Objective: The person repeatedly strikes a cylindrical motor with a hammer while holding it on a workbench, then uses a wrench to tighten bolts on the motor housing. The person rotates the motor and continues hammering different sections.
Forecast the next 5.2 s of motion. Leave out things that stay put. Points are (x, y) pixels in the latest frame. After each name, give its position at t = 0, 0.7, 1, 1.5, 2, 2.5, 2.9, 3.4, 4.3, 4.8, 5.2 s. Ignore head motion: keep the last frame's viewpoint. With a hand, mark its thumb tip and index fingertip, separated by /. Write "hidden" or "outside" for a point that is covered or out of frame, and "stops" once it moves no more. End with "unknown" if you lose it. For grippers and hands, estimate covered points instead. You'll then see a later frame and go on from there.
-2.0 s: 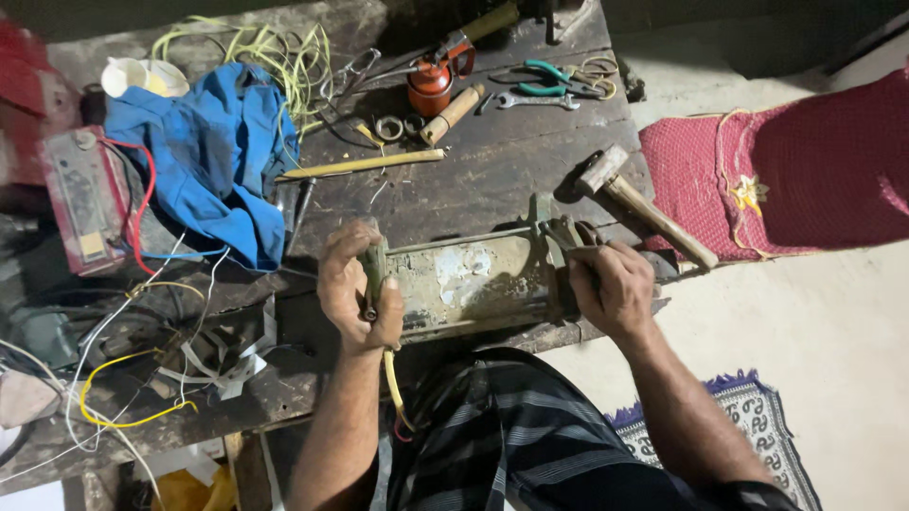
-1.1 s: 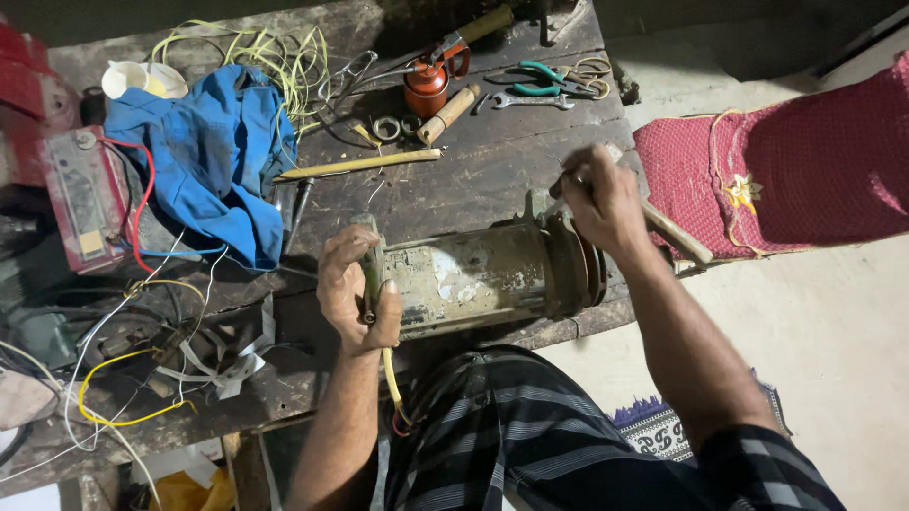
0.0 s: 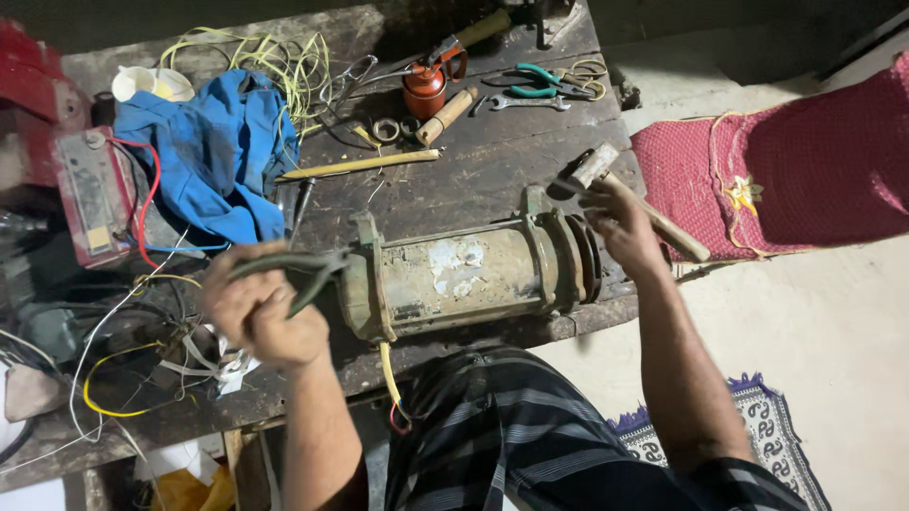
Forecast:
cylindrical motor with pulley: (466, 274) (470, 274) (471, 269) (466, 271) (470, 294) (485, 291) (477, 297) (469, 296) (486, 276) (478, 263) (485, 275)
wooden-handled hammer: (629, 199) (629, 199) (629, 199) (622, 186) (626, 131) (581, 148) (570, 135) (595, 99) (607, 195) stops
small silver wrench: (592, 210) (544, 177) stops
dark-handled pliers: (301, 270) (308, 291) (310, 299) stops
left hand: (276, 298)/(251, 286) (374, 285)/(353, 263) (484, 318)/(456, 234) (482, 315)/(453, 234) (484, 318)/(450, 246) (480, 302)/(452, 249) (485, 308)/(448, 248) (481, 306)/(445, 249) (489, 302)/(452, 239) stops
right hand: (595, 216)/(592, 183) (583, 247)/(581, 234) (589, 255)/(590, 239) (607, 211)/(627, 194) (621, 136)/(621, 114) (573, 158)/(565, 158) (576, 153)/(549, 153) (575, 128)/(561, 121) (580, 234)/(588, 199) (572, 190)/(562, 188) (622, 305)/(621, 285)

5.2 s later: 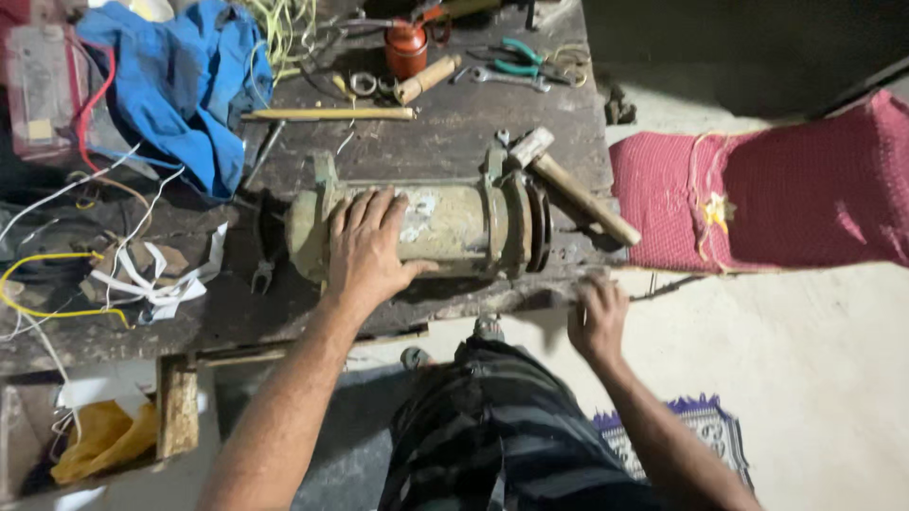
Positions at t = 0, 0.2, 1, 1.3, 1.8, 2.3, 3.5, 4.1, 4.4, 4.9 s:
cylindrical motor with pulley: (420, 230) (415, 228) (412, 226) (416, 229) (407, 229) (397, 240) (395, 238) (393, 234) (402, 227) (405, 222)
wooden-handled hammer: (565, 182) (565, 182) (565, 182) (565, 182) (552, 178) (577, 111) (524, 121) (542, 132) (539, 158) (563, 164)
left hand: (432, 266)/(400, 193) (428, 266)/(398, 193) (428, 272)/(399, 195) (431, 270)/(401, 194) (424, 269)/(390, 206) (418, 272)/(391, 222) (406, 268)/(396, 223) (415, 267)/(394, 219) (424, 268)/(401, 221) (427, 271)/(405, 221)
right hand: (570, 297)/(570, 276) (546, 190)/(546, 191) (543, 195)/(542, 195) (555, 294)/(552, 279) (554, 194)/(563, 170) (582, 118)/(582, 97) (540, 119)/(519, 113) (544, 161)/(550, 123) (533, 178)/(545, 154) (520, 220)/(514, 174)

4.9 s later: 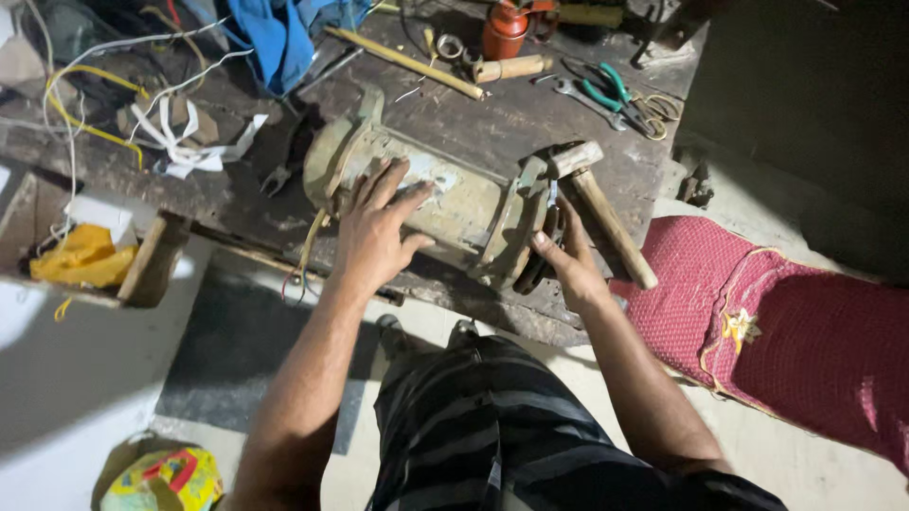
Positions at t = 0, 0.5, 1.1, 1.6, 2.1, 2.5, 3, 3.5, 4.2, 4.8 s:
cylindrical motor with pulley: (432, 196) (435, 202) (433, 205) (430, 213) (428, 207) (426, 206) (426, 204) (428, 209) (418, 218) (398, 270)
wooden-handled hammer: (599, 206) (599, 206) (599, 206) (611, 207) (627, 189) stops
left hand: (429, 248)/(430, 193) (431, 251)/(433, 194) (428, 254)/(428, 199) (423, 251)/(425, 197) (424, 254)/(425, 201) (421, 249)/(422, 196) (422, 253)/(421, 198) (255, 201)/(254, 182) (293, 156)/(325, 135) (280, 200)/(295, 193)
right hand: (537, 244)/(556, 203) (538, 264)/(561, 199) (526, 329)/(538, 285) (592, 216)/(604, 208) (521, 311)/(546, 253) (552, 255)/(557, 211) (531, 307)/(517, 298) (539, 301)/(564, 239) (578, 271)/(562, 239) (551, 326)/(535, 295)

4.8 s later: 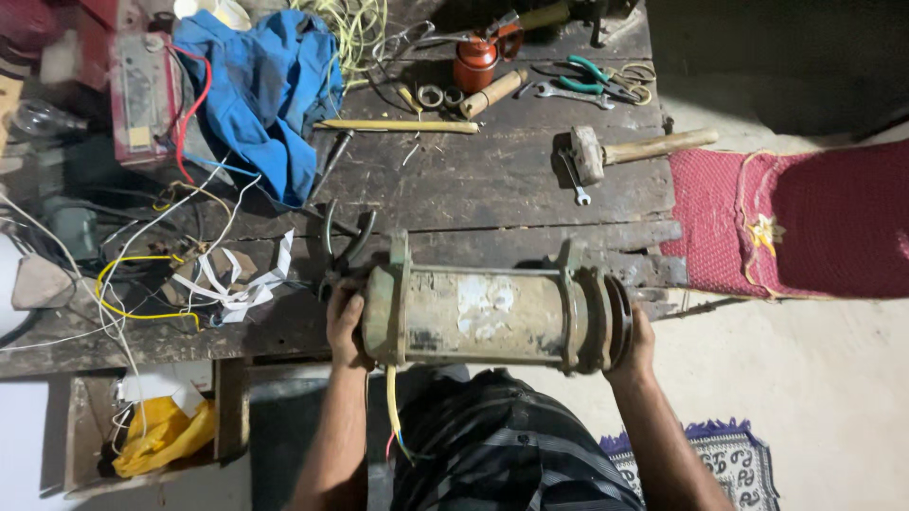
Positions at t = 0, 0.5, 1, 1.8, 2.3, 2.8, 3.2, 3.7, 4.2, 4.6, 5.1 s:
cylindrical motor with pulley: (491, 314) (502, 309) (507, 254) (497, 198) (505, 204) (503, 196) (523, 203) (508, 191) stops
left hand: (356, 298)/(362, 284) (363, 277)/(374, 269) (377, 202)/(378, 203) (383, 142)/(390, 139) (371, 188)/(371, 179) (443, 272)/(416, 257) (488, 308)/(472, 295) (555, 307)/(545, 293) (512, 367)/(499, 356) (505, 311)/(493, 297) (430, 285)/(419, 272)
right hand: (641, 302)/(609, 279) (641, 309)/(622, 306) (652, 244)/(624, 235) (634, 212)/(625, 198) (635, 217)/(644, 174) (635, 167)/(606, 175) (640, 270)/(667, 239) (641, 159)/(628, 152) (634, 281)/(644, 267) (678, 174)/(657, 179) (628, 164)/(630, 140)

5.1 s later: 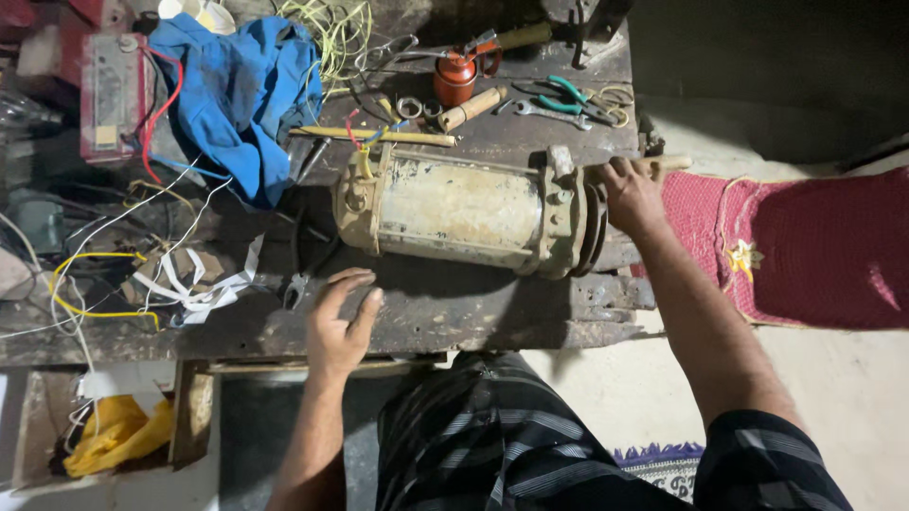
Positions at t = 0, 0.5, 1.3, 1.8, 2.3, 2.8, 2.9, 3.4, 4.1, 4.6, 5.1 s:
wooden-handled hammer: (614, 170) (639, 159) (652, 106) (666, 104) (670, 128) (612, 230) (607, 218) (624, 236) stops
left hand: (376, 291)/(367, 277) (308, 190)/(296, 181) (488, 158)/(485, 161) (488, 166)/(489, 164) (492, 162)/(492, 161) (494, 165)/(492, 161) (494, 164)/(492, 160) (496, 166)/(495, 161) (496, 164)/(493, 161) (564, 212)/(538, 188) (413, 185)/(333, 208)
right hand: (599, 188)/(602, 164) (627, 166)/(626, 161) (636, 90)/(640, 87) (636, 102)/(657, 94) (647, 112)/(666, 127) (599, 235)/(601, 211) (590, 218)/(599, 200) (579, 189)/(582, 214) (612, 224)/(607, 219) (606, 160)/(578, 159) (565, 169)/(546, 164)

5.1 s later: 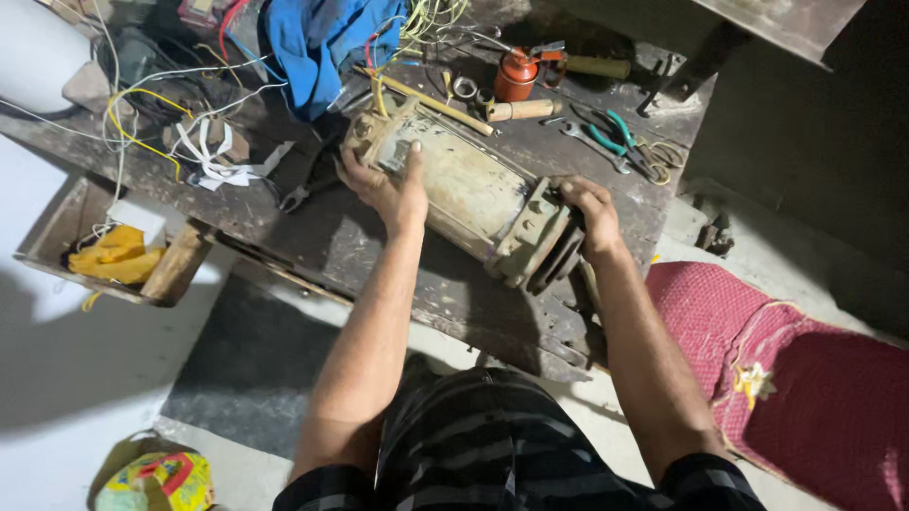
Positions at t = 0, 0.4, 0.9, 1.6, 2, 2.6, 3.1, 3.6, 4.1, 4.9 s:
cylindrical motor with pulley: (463, 190) (458, 184) (436, 190) (449, 207) (443, 206) (450, 223) (445, 217) (443, 216) (436, 212) (438, 209)
wooden-handled hammer: (585, 281) (585, 281) (605, 279) (619, 246) (627, 239) (592, 287) (616, 267) (590, 281) (621, 248) (588, 286)
left hand: (419, 150)/(342, 144) (426, 122)/(375, 90) (444, 301)/(408, 271) (493, 342)/(446, 336) (481, 337)/(446, 341) (493, 343)/(449, 337) (484, 339)/(471, 343) (487, 343)/(449, 334) (504, 361)/(474, 351) (482, 339)/(473, 324)
right hand: (569, 191)/(557, 181) (546, 238)/(532, 231) (586, 293)/(606, 258) (582, 248)/(590, 232) (589, 241)/(590, 227) (573, 282)/(566, 260) (585, 270)/(583, 240) (572, 278)/(567, 244) (601, 255)/(606, 227) (570, 289)/(575, 261)

